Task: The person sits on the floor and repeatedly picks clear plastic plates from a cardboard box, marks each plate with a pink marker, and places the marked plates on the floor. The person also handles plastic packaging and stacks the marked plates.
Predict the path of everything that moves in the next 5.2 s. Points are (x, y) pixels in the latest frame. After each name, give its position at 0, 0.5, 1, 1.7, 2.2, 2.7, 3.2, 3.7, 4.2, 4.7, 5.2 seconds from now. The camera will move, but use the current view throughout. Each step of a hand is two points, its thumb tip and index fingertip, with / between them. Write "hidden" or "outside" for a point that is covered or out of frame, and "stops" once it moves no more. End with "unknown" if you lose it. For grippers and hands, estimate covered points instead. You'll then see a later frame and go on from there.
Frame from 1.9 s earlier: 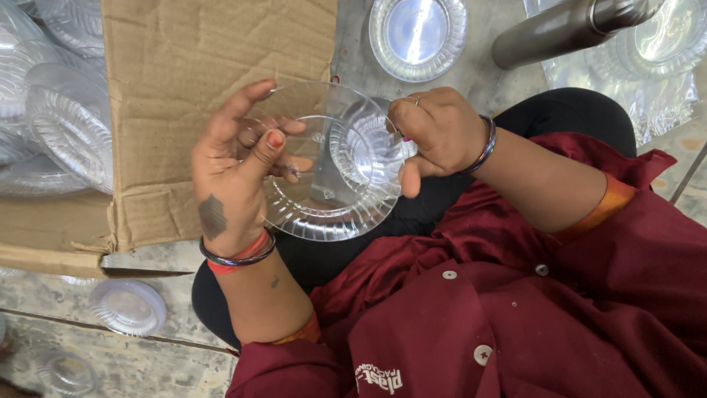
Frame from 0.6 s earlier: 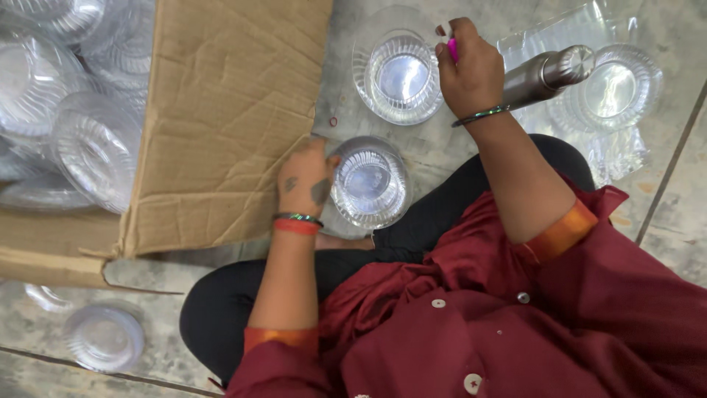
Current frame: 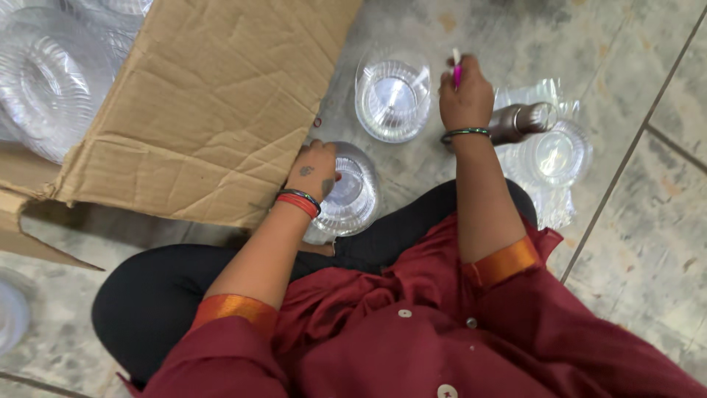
pink utility knife: (456, 73) (445, 87) (428, 95) (440, 142) (424, 149) (409, 132) (391, 178) (392, 184) (394, 175) (421, 145) (403, 138)
clear plastic plate: (345, 190) (353, 190) (350, 192) (340, 135) (327, 113) (333, 140) (322, 188) (325, 191) (320, 166) (346, 150) (294, 100)
left hand: (338, 177)/(330, 155) (346, 169)/(348, 168) (349, 158)/(350, 157) (333, 126)/(327, 85) (293, 110)/(258, 64) (300, 126)/(296, 89) (313, 173)/(326, 140) (310, 171)/(323, 138) (274, 125)/(267, 89) (304, 130)/(280, 88) (233, 101)/(203, 72)
right hand: (447, 73)/(453, 63) (420, 86)/(427, 75) (406, 98)/(413, 85) (406, 136)/(408, 88) (395, 137)/(400, 97) (428, 118)/(397, 113) (416, 258)/(385, 183) (411, 262)/(382, 176) (389, 197)/(391, 169) (389, 139)/(387, 106) (393, 149)/(379, 120)

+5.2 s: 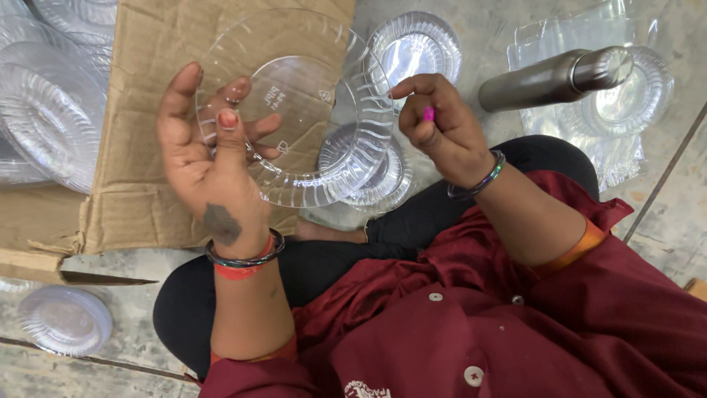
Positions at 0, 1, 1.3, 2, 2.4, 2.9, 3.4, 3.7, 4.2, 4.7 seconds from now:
pink utility knife: (429, 114) (396, 146) (442, 91) (480, 29) (472, 40) (454, 58) (452, 57) (434, 107) (438, 135) (395, 159)
clear plastic plate: (294, 108) (301, 93) (339, 98) (425, 10) (413, 44) (409, 61) stops
clear plastic plate: (365, 167) (365, 167) (365, 167) (365, 167) (365, 167) (369, 171) (378, 175) (359, 138) (369, 148) (310, 98)
left hand: (231, 110)/(194, 79) (252, 110)/(216, 88) (292, 111)/(261, 86) (360, 151)/(346, 120) (353, 125)/(351, 116) (359, 147)/(356, 133) (363, 134)/(346, 119) (309, 117)/(290, 74) (306, 130)/(287, 91) (267, 121)/(216, 95)
right hand: (418, 131)/(399, 94) (377, 165)/(383, 141) (411, 93)/(417, 87) (463, 16)/(475, 12) (458, 50)/(467, 27) (431, 68)/(453, 40) (431, 63)/(436, 33) (448, 175)/(409, 98) (447, 231)/(433, 132) (378, 180)/(385, 143)

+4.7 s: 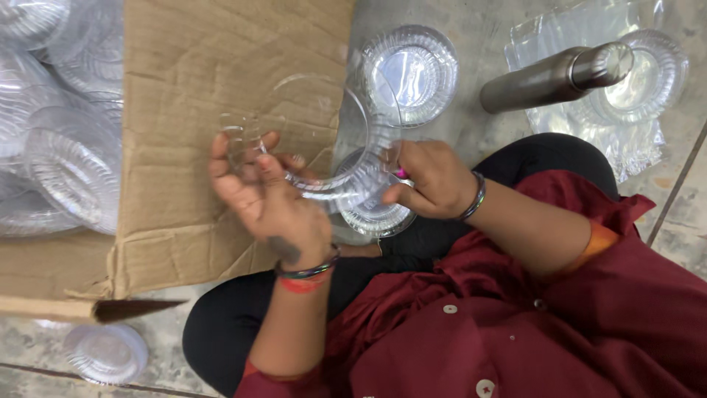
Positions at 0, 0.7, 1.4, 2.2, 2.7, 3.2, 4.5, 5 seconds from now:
pink utility knife: (401, 172) (470, 114) (459, 46) (472, 140) (457, 164) (494, 38) (490, 150) (470, 157)
clear plastic plate: (309, 130) (365, 154) (407, 73) (407, 73) (407, 73) hidden hidden hidden
clear plastic plate: (376, 199) (376, 199) (376, 199) (392, 175) (338, 135) (406, 64) stops
clear plastic plate: hidden hidden hidden (376, 188) (376, 188) (376, 188) (392, 176) (365, 162)
left hand: (271, 154)/(221, 133) (293, 152)/(273, 127) (352, 152)/(344, 138) (335, 158)/(321, 119) (263, 153)/(237, 149) (359, 158)/(361, 139) (335, 166)/(319, 130) (310, 155)/(279, 120)
right hand: (386, 196)/(389, 157) (433, 116)/(420, 94) (444, 50)/(458, 10) (431, 134)/(414, 95) (416, 153)/(425, 87) (475, 31)/(477, 9) (445, 146)/(436, 84) (430, 145)/(431, 83)

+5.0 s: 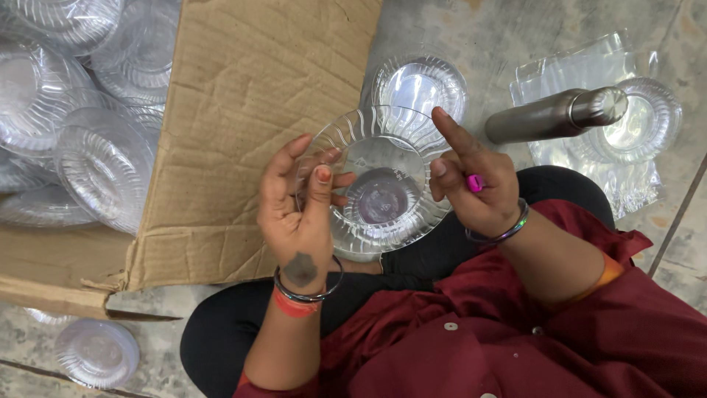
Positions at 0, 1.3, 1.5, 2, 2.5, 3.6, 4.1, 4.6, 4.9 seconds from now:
pink utility knife: (475, 182) (439, 152) (421, 136) (459, 175) (462, 188) (503, 74) (467, 94) (469, 125) (494, 118)
clear plastic plate: (376, 180) (420, 102) (420, 102) (420, 102) (420, 102) (420, 102) hidden hidden hidden
clear plastic plate: (382, 205) (382, 205) (381, 197) (375, 162) (360, 142) (421, 85) (420, 102) stops
clear plastic plate: hidden hidden hidden (385, 205) (385, 205) (385, 205) (389, 207) (407, 171) (413, 148)
left hand: (325, 170)/(299, 136) (310, 130)/(302, 116) (348, 139)/(327, 119) (319, 158)/(299, 134) (308, 166)/(267, 145) (376, 167)/(364, 153) (371, 173)/(371, 174) (346, 166)/(342, 140) (353, 167)/(346, 129)
right hand: (438, 169)/(442, 112) (406, 153)/(404, 151) (411, 138)/(405, 136) (423, 161)/(440, 102) (435, 182)/(459, 123) (486, 68)/(491, 49) (447, 94)/(452, 70) (433, 133)/(420, 103) (455, 112)/(450, 70)

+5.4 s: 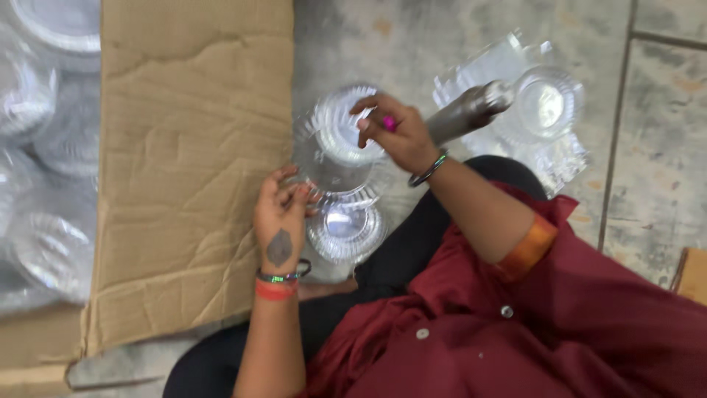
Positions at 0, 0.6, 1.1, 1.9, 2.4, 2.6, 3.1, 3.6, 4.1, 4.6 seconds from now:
pink utility knife: (389, 123) outside (342, 159) (378, 142) (407, 155) (389, 200) (406, 186) (415, 144) (422, 102) (399, 99)
clear plastic plate: (340, 149) outside hidden hidden hidden hidden hidden hidden hidden hidden
clear plastic plate: (346, 226) (346, 226) (347, 221) (345, 189) (324, 188) (288, 167) (293, 155) (310, 131) (346, 109) (354, 125)
left hand: (304, 187)/(294, 169) (242, 164)/(209, 145) (342, 211)/(328, 176) (293, 189)/(280, 182) (291, 187)/(269, 158) (248, 195)/(207, 180) (264, 199)/(222, 195) (305, 192)/(281, 201) (342, 190)/(331, 181) (349, 195)/(348, 197)
right hand: (360, 124)/(357, 119) outside (327, 161)/(327, 157) (354, 148)/(346, 127) (374, 157)/(360, 122) (357, 201)/(366, 131) (378, 179)/(384, 134) (389, 122)/(389, 116) (392, 103)/(395, 85) (377, 108)/(384, 88)

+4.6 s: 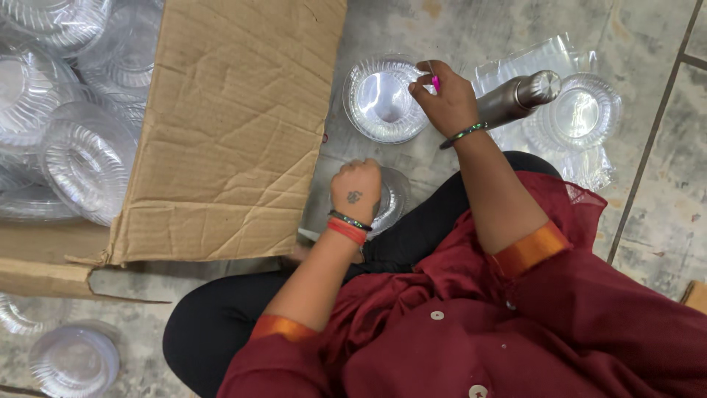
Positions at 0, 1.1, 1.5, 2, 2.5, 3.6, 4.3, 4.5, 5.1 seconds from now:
pink utility knife: (435, 82) (465, 109) (466, 110) (459, 83) (454, 77) (445, 91) (446, 85) (439, 93) (434, 94)
clear plastic plate: (362, 201) (382, 109) (388, 91) (401, 81) (389, 99) (389, 99) hidden hidden hidden
clear plastic plate: hidden (192, 215) (189, 212) (203, 206) (269, 174) (376, 119) (389, 98) stops
left hand: (367, 171)/(365, 173) (242, 147)/(244, 132) (217, 143)/(237, 139) (213, 150)/(237, 139) (244, 137)/(243, 134) (325, 136)/(308, 126) (353, 183)/(354, 180) (357, 180)/(358, 182) (369, 182)/(369, 183)
right hand: (412, 87)/(421, 68) (445, 93)/(426, 71) (445, 89)/(447, 42) (443, 72)/(446, 51) (429, 70)/(449, 51) (415, 87)/(416, 89) (420, 86)/(427, 66) (415, 93)/(417, 76) (411, 93)/(412, 78)

